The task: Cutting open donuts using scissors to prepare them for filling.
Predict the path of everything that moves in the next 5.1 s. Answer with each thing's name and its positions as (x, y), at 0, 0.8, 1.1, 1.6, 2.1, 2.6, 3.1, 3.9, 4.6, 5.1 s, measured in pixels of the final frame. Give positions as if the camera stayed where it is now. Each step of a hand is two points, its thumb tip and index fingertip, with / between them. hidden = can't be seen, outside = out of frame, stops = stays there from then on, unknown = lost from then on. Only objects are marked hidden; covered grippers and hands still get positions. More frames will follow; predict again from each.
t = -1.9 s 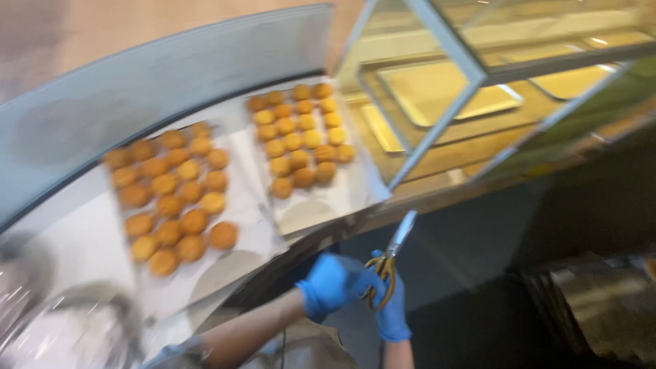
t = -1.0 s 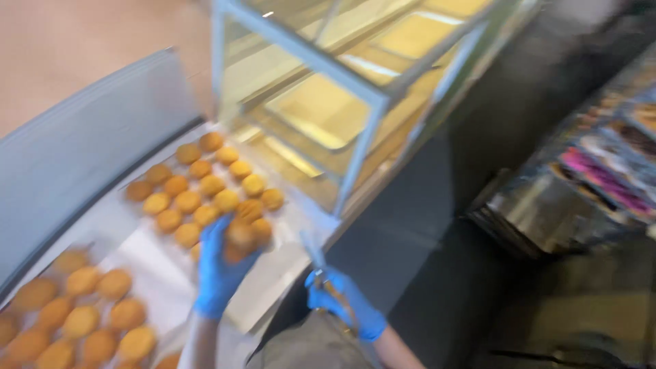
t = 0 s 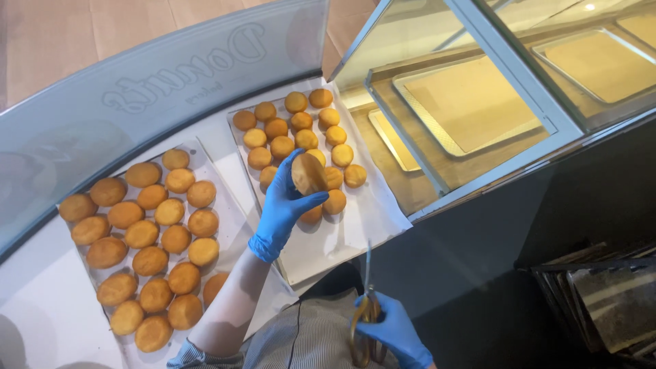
yellow-handled scissors: (368, 300) (384, 286) (369, 283) (366, 266) (361, 265) (378, 257) (374, 268) (373, 261) (394, 268) (395, 266)
golden round donut: (310, 175) (313, 182) (322, 192) (340, 215) (303, 207) (303, 260) stops
golden round donut: (311, 213) (311, 213) (311, 213) (311, 210) (312, 208) (312, 206) (334, 194) (360, 217) (328, 251) (328, 251)
golden round donut: (334, 202) (334, 202) (334, 202) (334, 202) (334, 202) (334, 202) (334, 202) (334, 202) (337, 196) (366, 188)
left hand: (325, 196)/(303, 150) (334, 206)/(306, 151) (341, 215)/(319, 160) (352, 240)/(333, 183) (302, 221)/(302, 188) (319, 219)/(310, 197) (341, 211)/(324, 175) (361, 234)/(352, 195) (331, 221)/(345, 201) (371, 207)/(363, 173)
right hand: (357, 321)/(362, 306) (378, 302)/(361, 281) (367, 295)/(346, 275) (350, 278)/(351, 273) (343, 273)/(350, 267) (368, 260)/(369, 270) (372, 273)/(355, 267) (360, 268)/(359, 261) (383, 269)/(385, 279) (385, 267)/(379, 264)

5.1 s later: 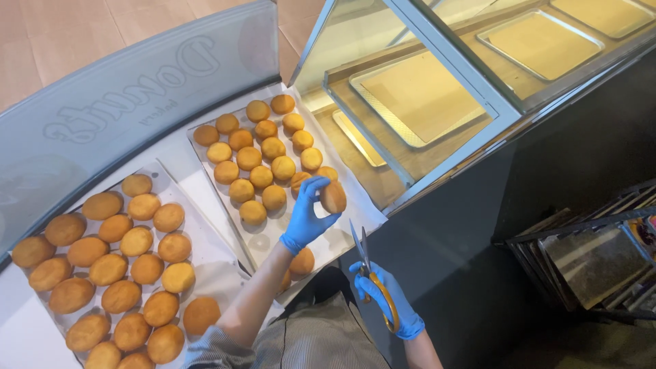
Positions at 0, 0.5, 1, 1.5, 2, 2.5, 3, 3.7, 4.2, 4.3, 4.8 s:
yellow-handled scissors: (368, 272) (369, 262) (369, 256) (385, 269) (385, 267) (390, 261) (393, 258) (386, 257) (396, 273) (399, 275) (395, 269)
golden round donut: (332, 196) (356, 219) (347, 213) (328, 248) stops
ridged golden donut: (300, 183) (300, 183) (300, 183) (300, 183) (306, 198) (375, 179) (390, 212) (344, 213) (350, 235) stops
golden round donut: (327, 174) (327, 174) (327, 174) (327, 174) (327, 174) (327, 174) (327, 174) (327, 174) (328, 183) (327, 187) (364, 181)
left hand: (340, 214)/(328, 182) (360, 241)/(354, 205) (342, 227)/(339, 189) (322, 202)/(316, 175) (307, 202)/(305, 190) (372, 199)/(364, 154) (383, 233)/(380, 191) (333, 218)/(343, 199) (322, 181)/(327, 172) (318, 188)/(323, 177) (363, 198)/(358, 166)
right hand: (358, 275)/(353, 271) (358, 267)/(354, 261) (361, 258)/(361, 268) (373, 272)/(378, 284) (373, 270)/(373, 275) (383, 264)/(370, 253) (385, 263)/(371, 247) (374, 260)/(376, 266) (385, 275)/(387, 279) (388, 275)/(386, 277) (385, 273)/(378, 263)

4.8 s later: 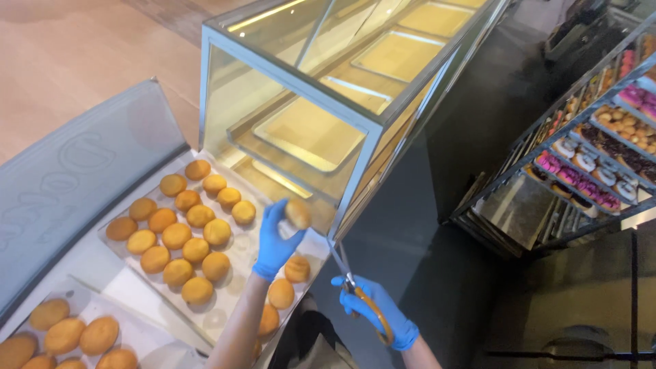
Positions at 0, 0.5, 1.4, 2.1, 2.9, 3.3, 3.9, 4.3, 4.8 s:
yellow-handled scissors: (352, 286) (356, 287) (339, 273) (361, 285) (359, 284) (334, 285) (323, 285) (314, 278) (345, 275)
golden round donut: (297, 213) (312, 214) (293, 226) (298, 249) stops
golden round donut: (243, 212) (243, 212) (243, 212) (248, 208) (268, 220) (274, 212) (288, 247) (266, 233) (277, 258)
left hand: (303, 229)/(287, 201) (313, 233)/(302, 195) (292, 239)/(287, 208) (250, 220)/(248, 207) (280, 231)/(258, 206) (292, 231)/(258, 190) (298, 264)/(273, 227) (266, 247)/(259, 215) (237, 255)/(232, 250)
right hand: (343, 295)/(335, 286) (343, 302)/(335, 279) (326, 283)/(332, 286) (355, 292)/(354, 292) (339, 305)/(341, 287) (323, 301)/(311, 285) (309, 304)/(314, 290) (302, 292)/(310, 294) (333, 284)/(338, 288)

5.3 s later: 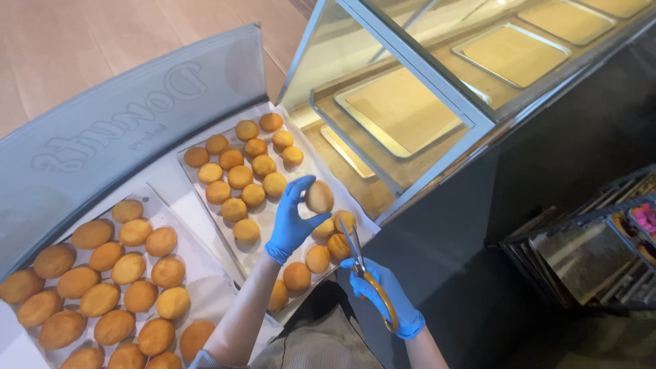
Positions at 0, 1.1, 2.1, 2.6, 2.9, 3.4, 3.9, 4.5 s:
yellow-handled scissors: (362, 270) (350, 263) (352, 268) (360, 272) (357, 275) (350, 274) (338, 268) (318, 274)
golden round donut: (319, 197) (294, 215) (298, 245) stops
golden round donut: (246, 232) (246, 232) (282, 226) (288, 215) (293, 212) (320, 216) (316, 230) (262, 216)
left hand: (327, 216)/(311, 179) (295, 226)/(290, 200) (287, 235)/(271, 211) (285, 222)/(281, 210) (301, 223)/(286, 207) (328, 237)/(315, 199) (317, 245)/(309, 209) (276, 227)/(257, 201)
right hand: (350, 281)/(344, 267) (333, 268)/(339, 274) (337, 278)/(335, 272) (347, 278)/(342, 270) (345, 282)/(342, 274) (336, 285)/(329, 269) (321, 285)/(325, 263) (305, 280)/(312, 267)

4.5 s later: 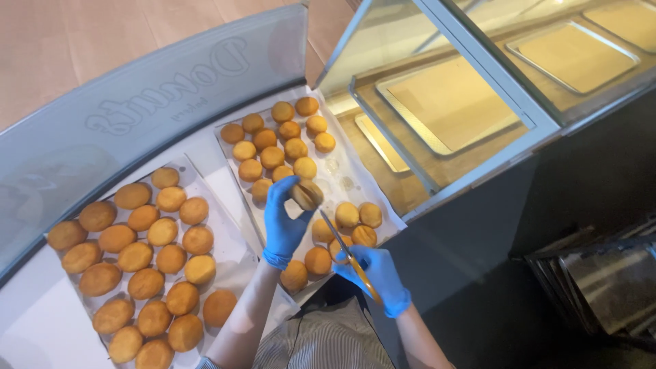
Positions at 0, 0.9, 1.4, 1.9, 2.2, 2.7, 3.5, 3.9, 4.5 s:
yellow-handled scissors: (351, 258) (371, 254) (376, 258) (381, 257) (373, 251) (355, 254) (373, 257) (367, 253) (364, 248)
golden round donut: (306, 195) (301, 243) stops
golden round donut: (261, 190) (265, 186) (327, 186) (363, 197) (357, 207) (333, 212) (282, 229) stops
golden round donut: (282, 174) (282, 174) (282, 174) (282, 174) (282, 174) (282, 174) (288, 183) (327, 180) (348, 206)
left hand: (315, 207)/(301, 180) (283, 190)/(261, 175) (340, 202)/(320, 169) (365, 217)/(360, 181) (361, 228)/(350, 188) (331, 224)/(323, 187) (289, 187)/(286, 175) (336, 198)/(317, 164) (351, 224)/(339, 190)
right hand: (338, 263)/(345, 251) (358, 260)/(361, 263) (366, 267)/(359, 253) (367, 270)/(360, 251) (358, 260)/(358, 253) (340, 263)/(340, 260) (361, 260)/(362, 260) (356, 263)/(349, 250) (350, 255)/(352, 252)

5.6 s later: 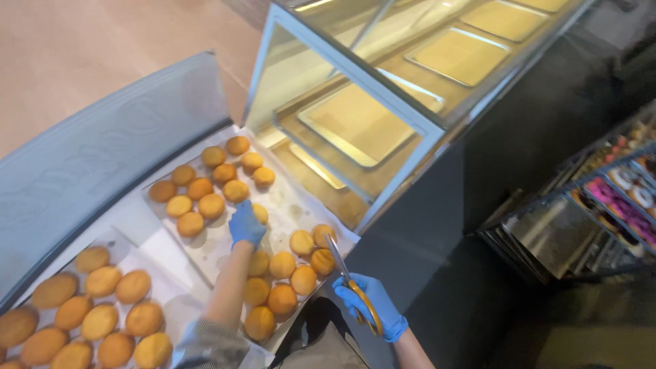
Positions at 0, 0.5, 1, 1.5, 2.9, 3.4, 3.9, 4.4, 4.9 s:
yellow-handled scissors: (348, 281) (348, 280) (348, 268) (332, 268) (328, 273) (335, 269) (368, 277) (356, 268) (338, 273)
golden round donut: (256, 214) (308, 211) (329, 229) (274, 219) (269, 242) stops
golden round donut: (191, 223) (191, 223) (191, 223) (191, 223) (308, 238) (290, 213) (315, 219) (315, 219) hidden
golden round donut: (263, 176) (263, 176) (263, 176) (263, 176) (263, 176) (263, 176) (266, 178) (301, 197) (315, 232)
left hand: (261, 223)/(252, 210) (318, 230)/(300, 193) (337, 254)/(320, 210) (273, 225)/(273, 204) (318, 257)/(296, 225) (285, 221)/(286, 196) (276, 184)/(266, 168) (309, 211)/(292, 185) (321, 252)/(306, 220)
right hand: (338, 289)/(337, 290) (337, 292)/(329, 277) (331, 275)/(328, 269) (315, 275)/(323, 278) (320, 284)/(310, 277) (319, 276)/(327, 278) (356, 280)/(360, 289) (346, 276)/(340, 263) (327, 282)/(316, 268)

